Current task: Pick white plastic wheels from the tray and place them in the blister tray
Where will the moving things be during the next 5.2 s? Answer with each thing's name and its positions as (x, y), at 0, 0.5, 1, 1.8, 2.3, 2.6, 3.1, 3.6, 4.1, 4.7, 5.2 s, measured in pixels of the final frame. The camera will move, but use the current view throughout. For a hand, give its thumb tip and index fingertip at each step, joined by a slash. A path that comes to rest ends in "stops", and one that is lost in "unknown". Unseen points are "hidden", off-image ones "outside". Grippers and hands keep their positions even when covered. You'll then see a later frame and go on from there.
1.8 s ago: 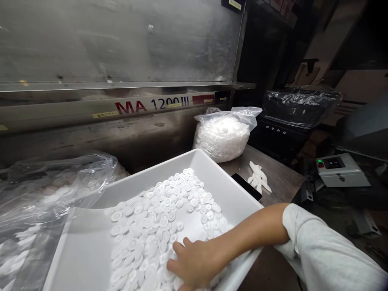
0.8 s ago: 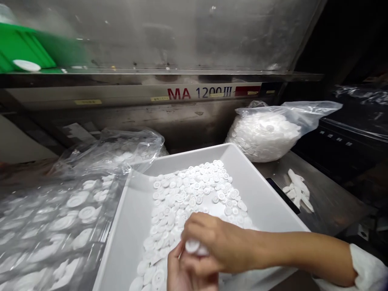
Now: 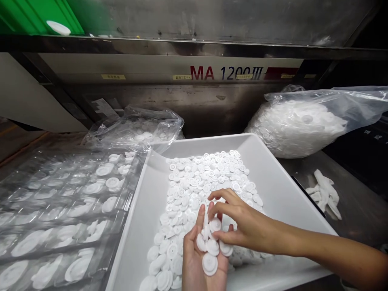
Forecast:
left hand: (201, 223)/(203, 207) (208, 222)/(205, 210) (205, 225)/(204, 210) (205, 229)/(202, 213) (203, 232)/(201, 217) (205, 235)/(205, 221) (207, 232)/(207, 215) (205, 229)/(206, 215) (204, 232)/(208, 213) stops
right hand: (218, 238)/(213, 224) (225, 228)/(221, 226) (225, 229)/(223, 219) (227, 229)/(228, 226) (225, 228)/(217, 215) (223, 227)/(212, 217) (228, 264)/(221, 240) (226, 224)/(227, 222) (227, 242)/(221, 228) (224, 243)/(214, 239) (226, 253)/(216, 251)

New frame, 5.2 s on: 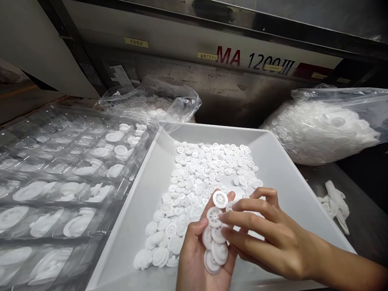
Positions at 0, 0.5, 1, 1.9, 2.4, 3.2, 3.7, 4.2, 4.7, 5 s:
handful of white plastic wheels: (216, 234) (215, 231) (215, 230) (212, 229) (211, 228) (215, 224) (215, 225) (213, 224) (213, 228) (213, 227)
left hand: (212, 216)/(214, 198) (206, 216)/(210, 197) (206, 215)/(214, 197) (200, 225)/(210, 191) (197, 220)/(205, 194) (201, 219)/(210, 198) (201, 223)/(214, 196) (206, 231)/(209, 197) (198, 217)/(207, 194) (202, 211)/(207, 194)
right hand: (237, 237)/(227, 232) (242, 239)/(233, 238) (229, 252)/(219, 241) (234, 249)/(223, 247) (234, 260)/(229, 255) (228, 287)/(207, 262) (226, 285)/(210, 272) (224, 256)/(216, 250) (220, 258)/(217, 243) (228, 242)/(215, 219)

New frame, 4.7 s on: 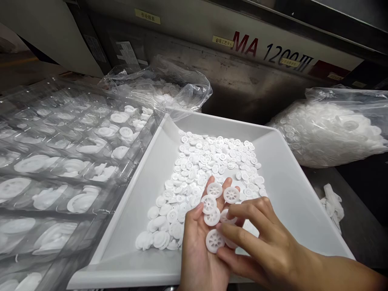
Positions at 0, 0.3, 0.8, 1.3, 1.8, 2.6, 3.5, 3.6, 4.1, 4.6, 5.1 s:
handful of white plastic wheels: (219, 216) (218, 215) (221, 216) (222, 216) (224, 217) (233, 224) (231, 220) (230, 220) (232, 221) (233, 221) (232, 218)
left hand: (203, 204)/(212, 183) (207, 199)/(212, 183) (215, 203)/(210, 189) (212, 203)/(214, 192) (215, 203)/(214, 188) (220, 203)/(227, 194) (223, 203)/(222, 191) (224, 203)/(222, 191) (218, 203)/(219, 191) (215, 203)/(224, 190) (214, 208)/(228, 185)
right hand: (226, 244)/(224, 230) (234, 230)/(223, 207) (238, 207)/(229, 189) (237, 206)/(233, 190) (240, 211)/(237, 194) (239, 188)/(234, 188) (249, 209)/(236, 179) (247, 209)/(234, 182) (250, 208)/(235, 182) (255, 237)/(241, 197) (253, 228)/(244, 216)

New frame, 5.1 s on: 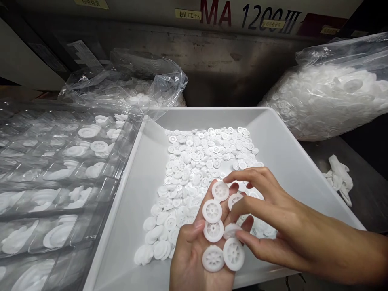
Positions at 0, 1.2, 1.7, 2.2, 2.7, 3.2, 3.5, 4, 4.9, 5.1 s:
handful of white plastic wheels: (222, 226) (217, 222) (216, 222) (215, 222) (219, 223) (219, 222) (218, 223) (217, 223) (214, 223) (214, 224)
left hand: (202, 217)/(217, 187) (202, 211)/(201, 189) (198, 203)/(203, 188) (203, 205)/(213, 174) (211, 221)/(207, 196) (201, 212)/(214, 192) (201, 210)/(215, 187) (198, 211)/(213, 185) (200, 212)/(204, 187) (202, 214)/(203, 189)
right hand: (246, 236)/(235, 222) (235, 207)/(228, 187) (243, 235)/(225, 223) (246, 228)/(236, 231) (244, 240)/(232, 234) (235, 262)/(217, 240) (234, 255)/(218, 238) (239, 257)/(229, 249) (250, 261)/(243, 262) (251, 262)/(242, 262)

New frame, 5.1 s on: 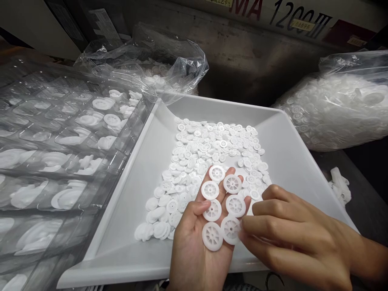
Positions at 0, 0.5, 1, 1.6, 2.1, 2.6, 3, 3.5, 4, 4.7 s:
left hand: (211, 197)/(209, 177) (210, 194)/(216, 171) (209, 194)/(217, 174) (207, 192)/(219, 172) (204, 193)/(209, 173) (204, 193)/(211, 173) (205, 192)/(207, 170) (204, 197)/(214, 169) (212, 195)/(219, 170) (212, 194)/(216, 178)
right hand: (261, 243)/(249, 245) (255, 232)/(239, 228) (244, 252)/(227, 241) (247, 261)/(238, 255) (250, 218)/(237, 208) (256, 232)/(263, 239) (257, 231)/(247, 228) (255, 218)/(248, 212) (251, 202)/(247, 190) (254, 202)/(251, 195)

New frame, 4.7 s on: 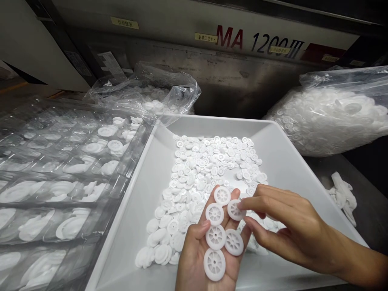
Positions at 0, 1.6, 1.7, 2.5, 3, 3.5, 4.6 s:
handful of white plastic wheels: (223, 229) (264, 215) (255, 202) (250, 241) (252, 239) (240, 233) hidden
left hand: (211, 214)/(215, 195) (276, 246)/(268, 198) (280, 260)/(273, 204) (213, 219)/(217, 191) (225, 228)/(213, 196) (217, 216)/(217, 196) (60, 151)/(49, 161)
right hand: (250, 221)/(245, 214) (259, 219)/(242, 173) (257, 209)/(233, 167) (259, 212)/(255, 203) (267, 203)/(260, 202) (270, 197)/(260, 202) unknown

